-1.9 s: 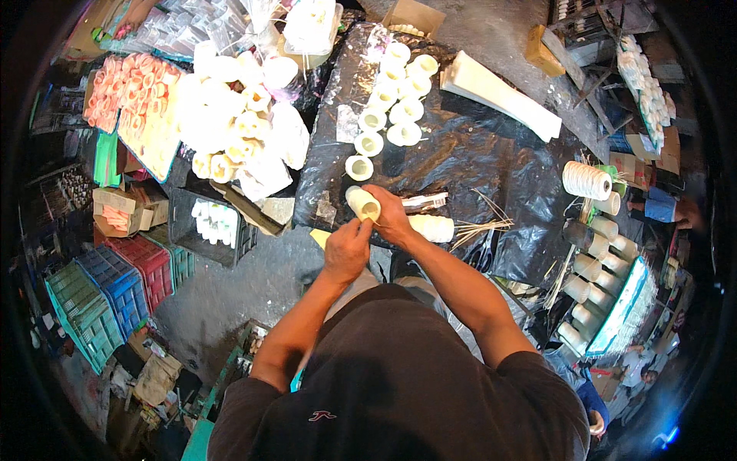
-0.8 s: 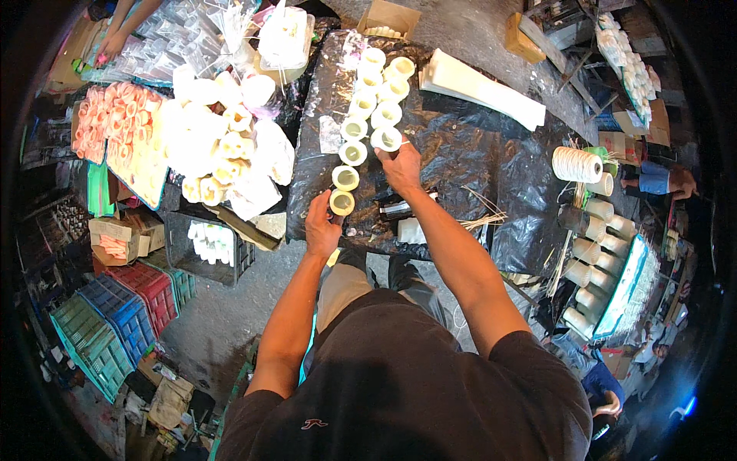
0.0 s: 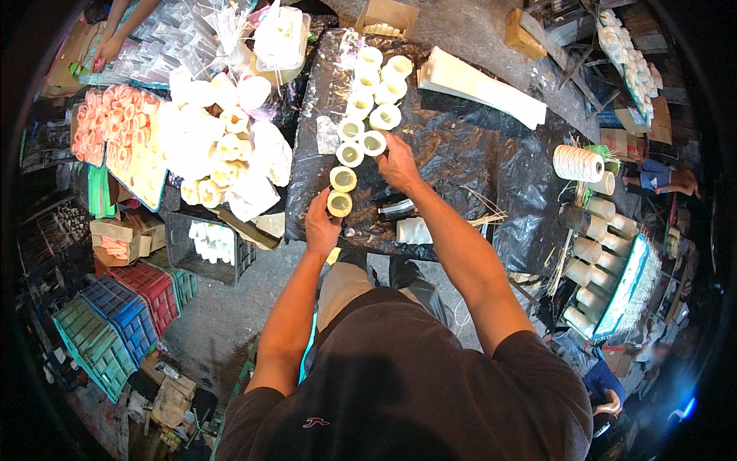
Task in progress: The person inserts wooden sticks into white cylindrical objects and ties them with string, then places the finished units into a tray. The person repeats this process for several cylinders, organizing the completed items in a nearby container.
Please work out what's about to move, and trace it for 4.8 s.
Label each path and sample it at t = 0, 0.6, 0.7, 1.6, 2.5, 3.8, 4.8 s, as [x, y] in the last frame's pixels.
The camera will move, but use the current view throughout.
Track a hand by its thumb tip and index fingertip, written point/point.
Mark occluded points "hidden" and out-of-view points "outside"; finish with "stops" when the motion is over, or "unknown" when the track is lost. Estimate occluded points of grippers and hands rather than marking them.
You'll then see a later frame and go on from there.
cream hollow wax cylinder: [386, 116] [386, 116] [386, 116] [403, 164] [369, 173] stops
cream hollow wax cylinder: [391, 91] [391, 91] [391, 91] [391, 91] [391, 91] [375, 199] [365, 199]
cream hollow wax cylinder: [397, 68] [397, 68] [397, 68] [397, 68] [397, 68] [397, 68] [389, 90]
right hand: [378, 154]/[378, 131] [410, 130]/[415, 116] [406, 127]/[407, 110] [399, 175]/[402, 160] [424, 121]/[427, 104] [379, 208]/[384, 185] [393, 109]/[400, 84]

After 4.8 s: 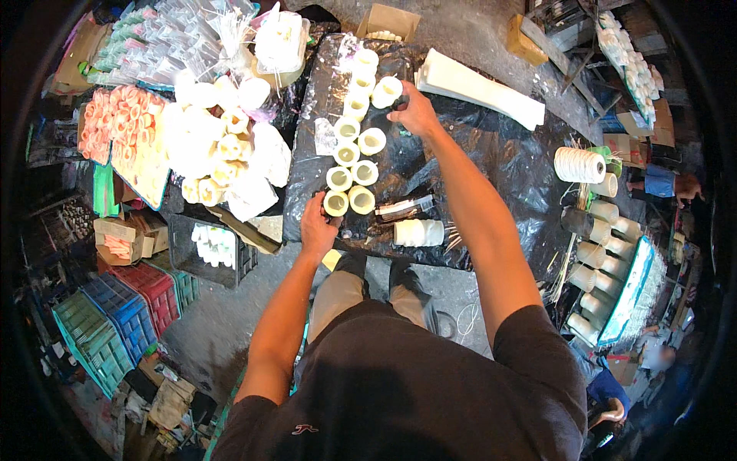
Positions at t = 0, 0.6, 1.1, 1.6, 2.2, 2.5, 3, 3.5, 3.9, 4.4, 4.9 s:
cream hollow wax cylinder: [387, 92] [380, 116] [383, 116] [385, 111] [382, 97] [380, 97] [382, 98] [385, 110] stops
right hand: [392, 112]/[399, 88] [380, 129]/[378, 110] [385, 130]/[382, 110] [387, 129]/[382, 108] [385, 117]/[384, 92] [385, 111]/[378, 91] [394, 118]/[388, 90] [388, 125]/[382, 101] [386, 131]/[377, 103] stops

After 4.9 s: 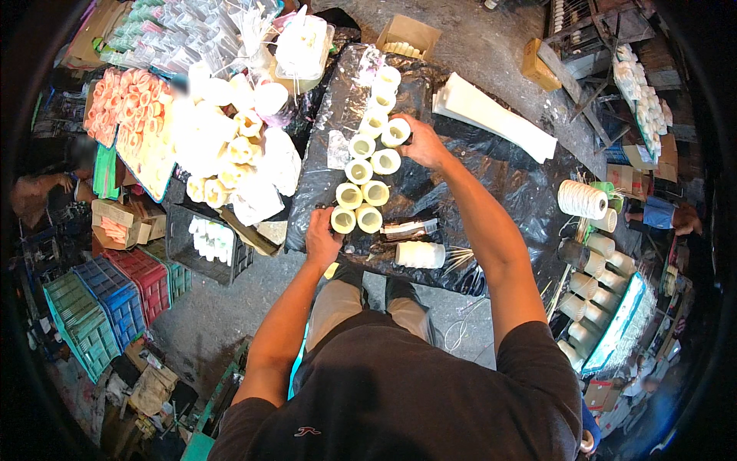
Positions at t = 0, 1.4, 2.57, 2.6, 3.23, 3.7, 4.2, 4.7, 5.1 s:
small white string spool: [420, 255] [413, 253] [554, 262] stops
bunch of thin wooden sticks: [461, 257] [461, 257] [452, 254] [452, 255] [539, 235] [549, 256] [549, 286] stops
metal stapler: [410, 228] [410, 228] [404, 228] [406, 227] [398, 235] [425, 230] [414, 238] [510, 241] [520, 246]
black-handled scissors: [472, 277] [472, 277] [472, 277] [472, 277] [472, 277] [472, 277] [472, 277] [513, 262] [527, 261]
left hand: [339, 230]/[334, 208] [385, 276]/[391, 254] [395, 237]/[398, 218] [397, 239]/[400, 220] [422, 250]/[429, 227] [467, 184]/[474, 163] [403, 240]/[401, 225] [508, 233]/[496, 229] [516, 242]/[512, 237]
right hand: [393, 150]/[392, 121] [418, 264]/[423, 235] [464, 254]/[469, 241] [464, 253]/[469, 243] [524, 255]/[519, 257] [542, 269]/[541, 272] [508, 276]/[508, 277] [493, 271]/[503, 271] [511, 261]/[526, 251]

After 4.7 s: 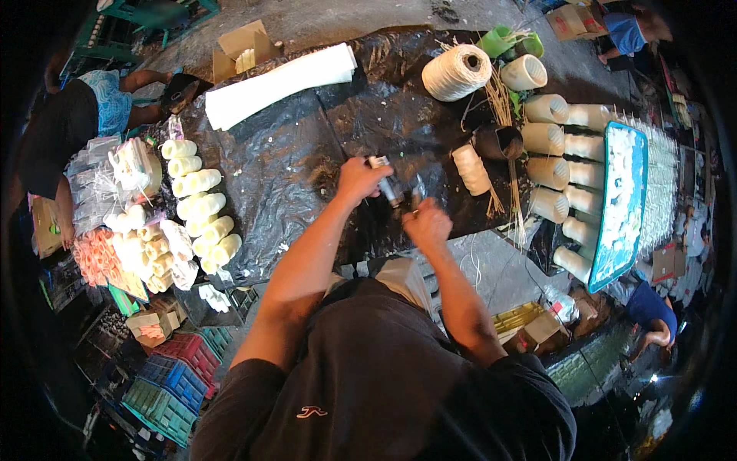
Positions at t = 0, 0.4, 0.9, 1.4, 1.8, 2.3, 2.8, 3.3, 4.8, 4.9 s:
metal stapler: [386, 181] [415, 175] [182, 168] [179, 153] [173, 158] stops
black-handled scissors: [419, 196] [429, 189] [448, 209] stops
stack of long white strips: [280, 83] [280, 83] [280, 83] [280, 83] [288, 77] [320, 158] [318, 221] [325, 221] [328, 226] [328, 227]
left hand: [388, 170]/[377, 172] [416, 170]/[411, 166] [202, 177]/[194, 172] [180, 164]/[173, 159] [182, 187]/[175, 175] [272, 159]/[276, 145] [284, 239]/[279, 218] [289, 237]/[286, 216] [197, 288]/[192, 287] [187, 285]/[180, 286]
right hand: [409, 214]/[424, 208] [420, 195]/[433, 174] [354, 219]/[357, 191] [332, 224]/[337, 206] [320, 76]/[311, 61] [342, 175]/[340, 148] [357, 222]/[345, 202] [367, 220]/[352, 199] [351, 229]/[339, 212] [347, 230]/[340, 213]

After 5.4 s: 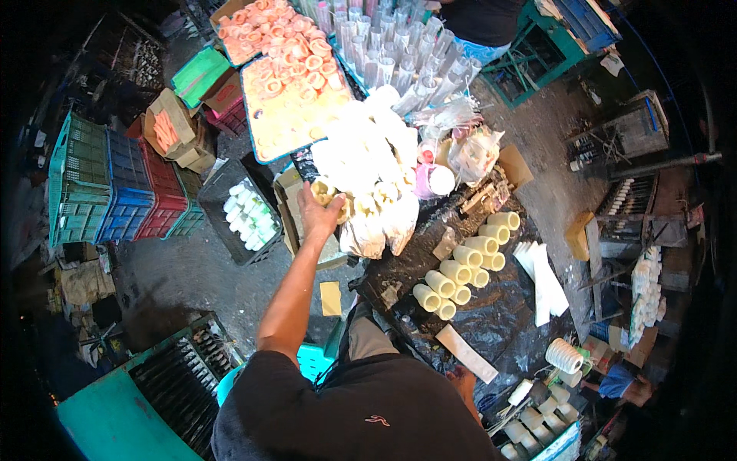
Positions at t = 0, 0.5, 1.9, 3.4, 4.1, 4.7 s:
left hand: [343, 198]/[305, 183] [381, 181]/[349, 152] [375, 136]/[329, 130] [362, 306]/[375, 279] [379, 302]/[382, 274] [327, 277]/[326, 255]
right hand: [445, 373]/[455, 367] [441, 365]/[449, 362] [421, 388]/[422, 392] [445, 369]/[446, 370] [445, 368]/[452, 372] [368, 337]/[379, 336]

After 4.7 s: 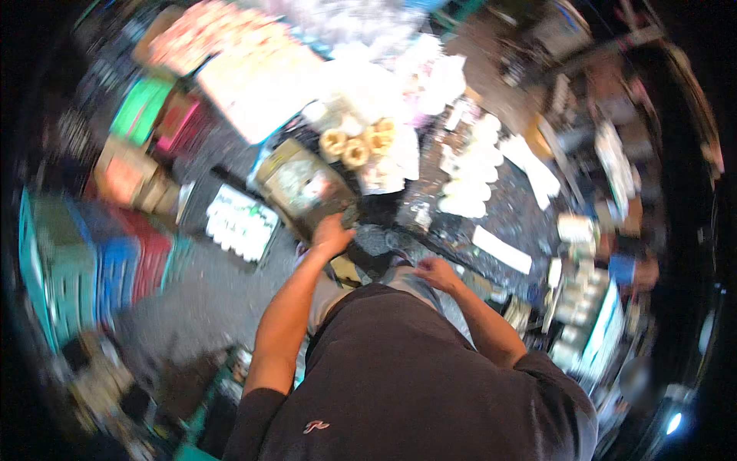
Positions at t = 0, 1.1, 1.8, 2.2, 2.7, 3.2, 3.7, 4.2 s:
cream silicone mold: hidden hidden hidden [370, 80] [370, 80] [370, 80] [368, 84] [395, 73]
white silicone mold: hidden hidden hidden [316, 117] [316, 117] [313, 119] [312, 120] [334, 100]
left hand: [354, 232]/[342, 215] [355, 182]/[358, 174] [324, 231]/[316, 209] [264, 261]/[251, 256] [324, 167]/[298, 158] [324, 118]/[305, 125] [315, 127]/[309, 125] [340, 114]/[316, 100]
right hand: [414, 272]/[420, 269] [392, 325]/[393, 330] [409, 296]/[410, 300] [388, 240]/[390, 239] [358, 188]/[373, 182] [350, 125]/[352, 96] [371, 88]/[375, 70] [395, 67]/[390, 60]

